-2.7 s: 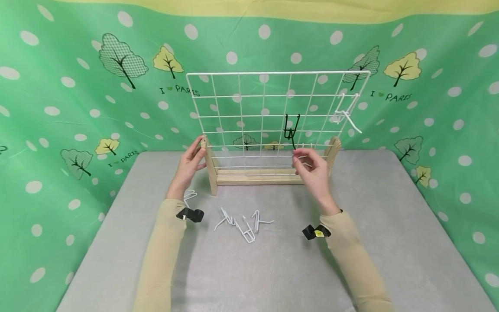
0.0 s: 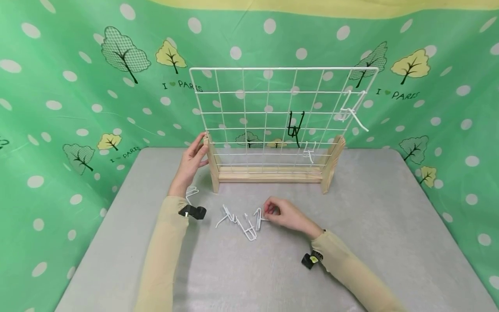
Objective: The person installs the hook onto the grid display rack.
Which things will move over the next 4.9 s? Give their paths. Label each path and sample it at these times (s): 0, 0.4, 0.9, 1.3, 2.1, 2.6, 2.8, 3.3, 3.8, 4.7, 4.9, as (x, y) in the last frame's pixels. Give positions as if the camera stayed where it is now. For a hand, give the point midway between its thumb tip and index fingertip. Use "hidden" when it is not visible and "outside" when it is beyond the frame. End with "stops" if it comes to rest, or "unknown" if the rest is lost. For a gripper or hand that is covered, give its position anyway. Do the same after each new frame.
small white wire hook: (260, 218) (259, 219) (264, 210) (270, 202) (279, 184) (282, 176) (281, 174) (276, 170) (273, 166) (275, 159) (275, 158)
right hand: (261, 217) (263, 223) (268, 211) (274, 200) (286, 184) (291, 177) (291, 174) (285, 170) (280, 166) (279, 160) (279, 160)

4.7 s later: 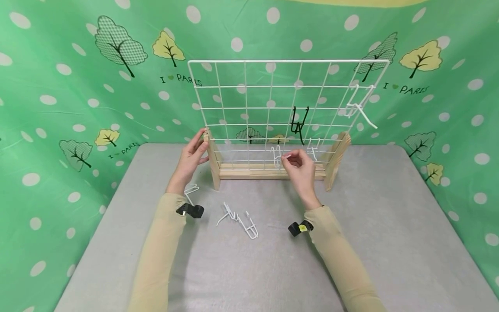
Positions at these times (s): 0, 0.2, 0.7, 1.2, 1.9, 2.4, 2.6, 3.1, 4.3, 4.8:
right hand: (282, 157) (281, 157) (274, 162) (270, 167) (270, 175) (261, 186) (259, 192) (256, 203) (246, 225) (244, 222)

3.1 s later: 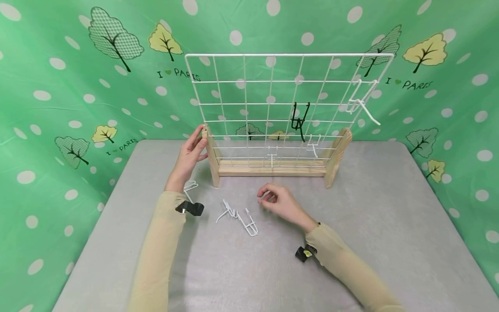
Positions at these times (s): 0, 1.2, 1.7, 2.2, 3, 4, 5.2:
large white wire hook: (249, 224) (247, 224) (246, 224) (249, 214) (257, 207) (262, 193) (266, 176)
right hand: (256, 201) (245, 223) (244, 220) (252, 211) (262, 201) (273, 186) (277, 167)

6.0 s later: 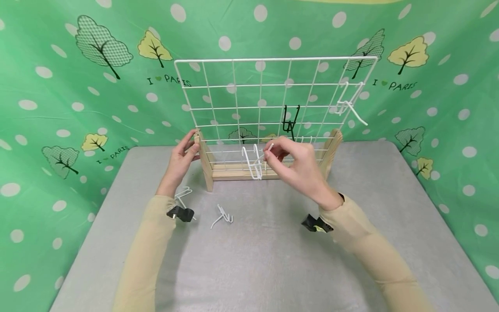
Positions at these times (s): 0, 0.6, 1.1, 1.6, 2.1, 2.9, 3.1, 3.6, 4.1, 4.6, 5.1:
large white wire hook: (254, 162) (252, 151) (253, 137) (252, 126) (253, 116) (251, 122) stops
right hand: (263, 153) (264, 141) (263, 127) (261, 116) (259, 104) (251, 119) (249, 124) (247, 137) (245, 143) (250, 143) (250, 164)

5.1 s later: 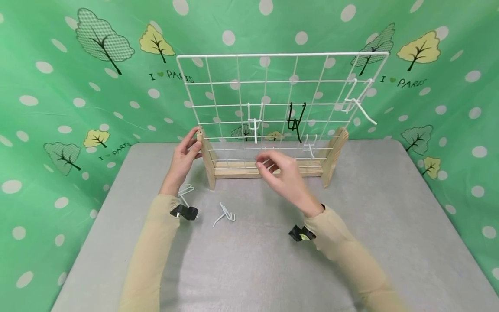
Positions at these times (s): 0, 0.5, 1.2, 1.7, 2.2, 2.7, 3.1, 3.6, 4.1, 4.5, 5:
white wire hook: (225, 213) (225, 213) (225, 213) (225, 213) (225, 213) (225, 213) (225, 213) (228, 214) (235, 213) (245, 214) (256, 216)
right hand: (254, 163) (247, 187) (240, 201) (235, 211) (230, 209) (225, 204) (221, 209) (219, 210) (229, 208) (238, 208) (251, 212)

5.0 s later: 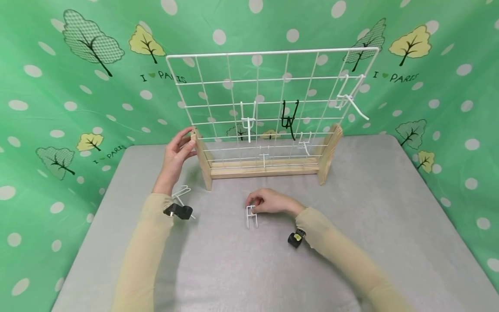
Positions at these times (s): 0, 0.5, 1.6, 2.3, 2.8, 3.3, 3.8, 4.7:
white wire hook: (251, 216) (261, 222) (264, 217) (263, 204) (263, 194) (262, 188) (255, 180) (239, 174)
right hand: (247, 212) (261, 216) (268, 219) (266, 205) (267, 196) (265, 193) (258, 184) (243, 180)

